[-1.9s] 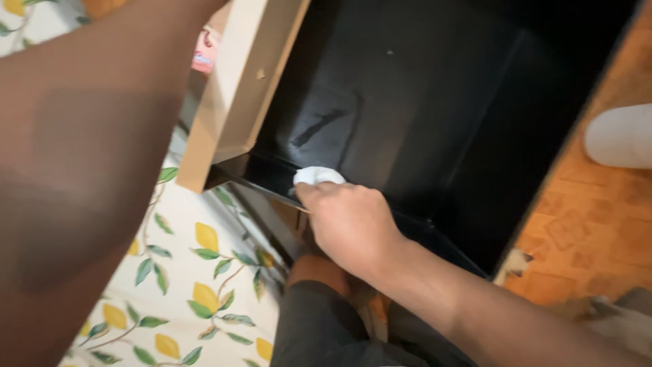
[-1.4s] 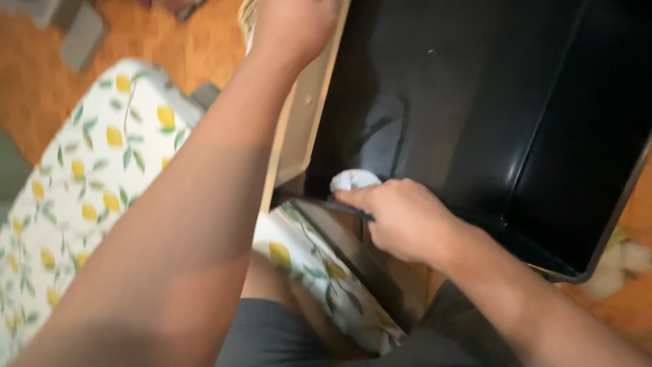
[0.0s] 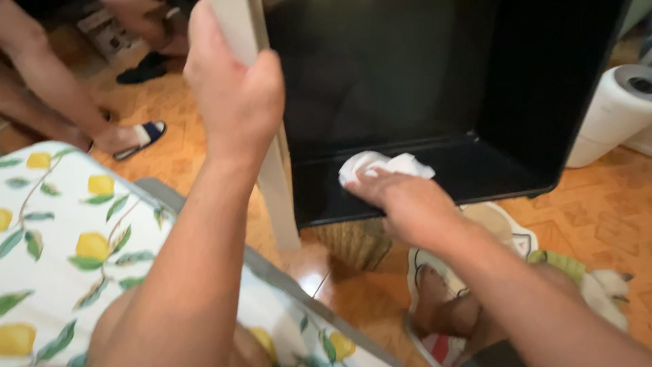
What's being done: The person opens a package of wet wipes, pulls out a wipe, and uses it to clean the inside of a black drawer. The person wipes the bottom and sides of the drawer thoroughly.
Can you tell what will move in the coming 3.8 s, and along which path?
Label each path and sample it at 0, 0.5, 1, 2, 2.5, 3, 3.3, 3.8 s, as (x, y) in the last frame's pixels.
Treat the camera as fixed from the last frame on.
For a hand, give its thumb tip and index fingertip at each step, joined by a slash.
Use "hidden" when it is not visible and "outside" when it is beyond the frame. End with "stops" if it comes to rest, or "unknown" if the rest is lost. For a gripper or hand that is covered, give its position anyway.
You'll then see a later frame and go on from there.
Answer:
black drawer with beige front: (407, 87) (400, 83) (410, 59) (407, 61) (423, 72) (420, 56) (428, 46) (422, 40)
white wet wipe: (384, 169) (381, 172) (389, 170) (436, 151) (466, 133) (459, 133) (448, 137) (461, 155)
left hand: (252, 53)/(229, 7) (252, 63)/(223, 6) (254, 70)/(231, 32) (263, 113)/(244, 76) (274, 114)/(254, 81) (269, 110)/(242, 65) stops
right hand: (397, 215)/(350, 182) (373, 226)/(349, 184) (370, 180)/(372, 173) (415, 164)/(415, 156) (433, 143)/(456, 136) (422, 146)/(451, 122) (422, 150)/(444, 131) (431, 170)/(440, 160)

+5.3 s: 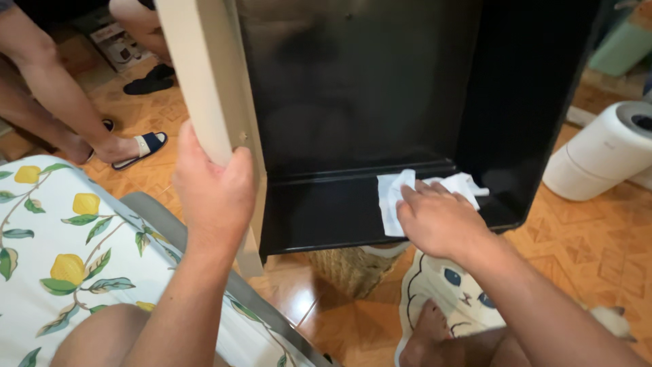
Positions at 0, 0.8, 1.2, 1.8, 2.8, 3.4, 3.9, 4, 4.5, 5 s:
black drawer with beige front: (377, 102) (373, 137) (364, 133) (350, 127) (354, 102) (360, 100) (365, 103) (365, 104) (365, 103) (360, 108)
white wet wipe: (423, 196) (443, 212) (320, 226) (300, 230) (405, 207) (408, 210) (403, 213) (388, 216) (401, 209) (363, 204)
left hand: (235, 148)/(219, 117) (227, 142)/(220, 112) (221, 148)/(212, 113) (222, 145)/(208, 111) (222, 147)/(200, 109) (228, 146)/(205, 113) (227, 149)/(206, 109) (228, 150)/(205, 106) (224, 147)/(200, 107) (221, 151)/(199, 113)
right hand: (401, 199)/(400, 181) (429, 211)/(437, 231) (316, 239)/(315, 225) (290, 245)/(293, 233) (385, 211)/(389, 208) (378, 215)/(390, 231) (382, 216)/(385, 213) (370, 224)/(372, 226) (376, 222)/(386, 223) (337, 212)/(351, 205)

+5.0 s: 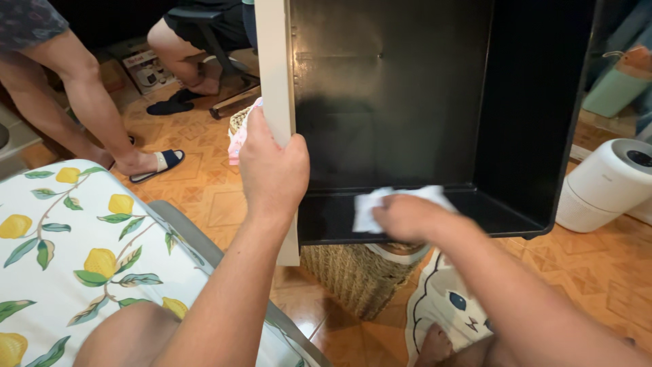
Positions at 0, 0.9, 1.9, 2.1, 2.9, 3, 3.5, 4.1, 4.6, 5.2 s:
black drawer with beige front: (418, 105) (417, 112) (421, 115) (425, 114) (416, 115) (411, 118) (419, 116) (416, 115) (422, 113) (414, 116)
white wet wipe: (397, 205) (437, 194) (385, 201) (344, 219) (493, 202) (478, 218) (457, 200) (445, 196) (393, 187) (465, 190)
right hand: (374, 210)/(384, 206) (433, 200)/(452, 197) (379, 215)/(381, 208) (336, 231)/(335, 230) (502, 228)/(493, 225) (486, 229)/(477, 224) (451, 202)/(459, 203) (441, 196)/(439, 193) (378, 193)/(383, 193) (449, 204)/(449, 202)

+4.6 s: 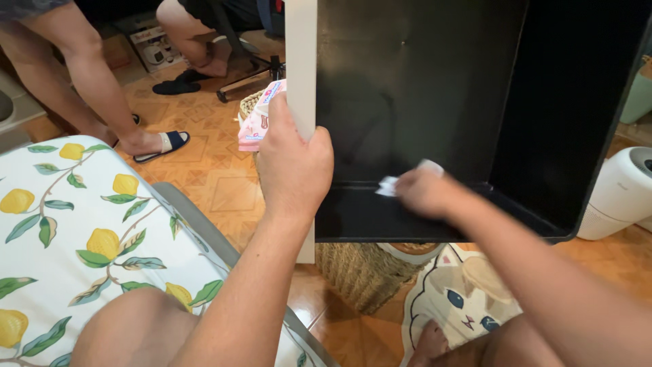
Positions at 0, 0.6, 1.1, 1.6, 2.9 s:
black drawer with beige front: (448, 102) (438, 105) (447, 113) (437, 112) (438, 112)
white wet wipe: (407, 179) (481, 185) (402, 181) (426, 179) (484, 175)
right hand: (392, 186)/(396, 185) (464, 199)/(464, 196) (384, 197)/(384, 200) (416, 197)/(407, 191) (508, 156)/(457, 139)

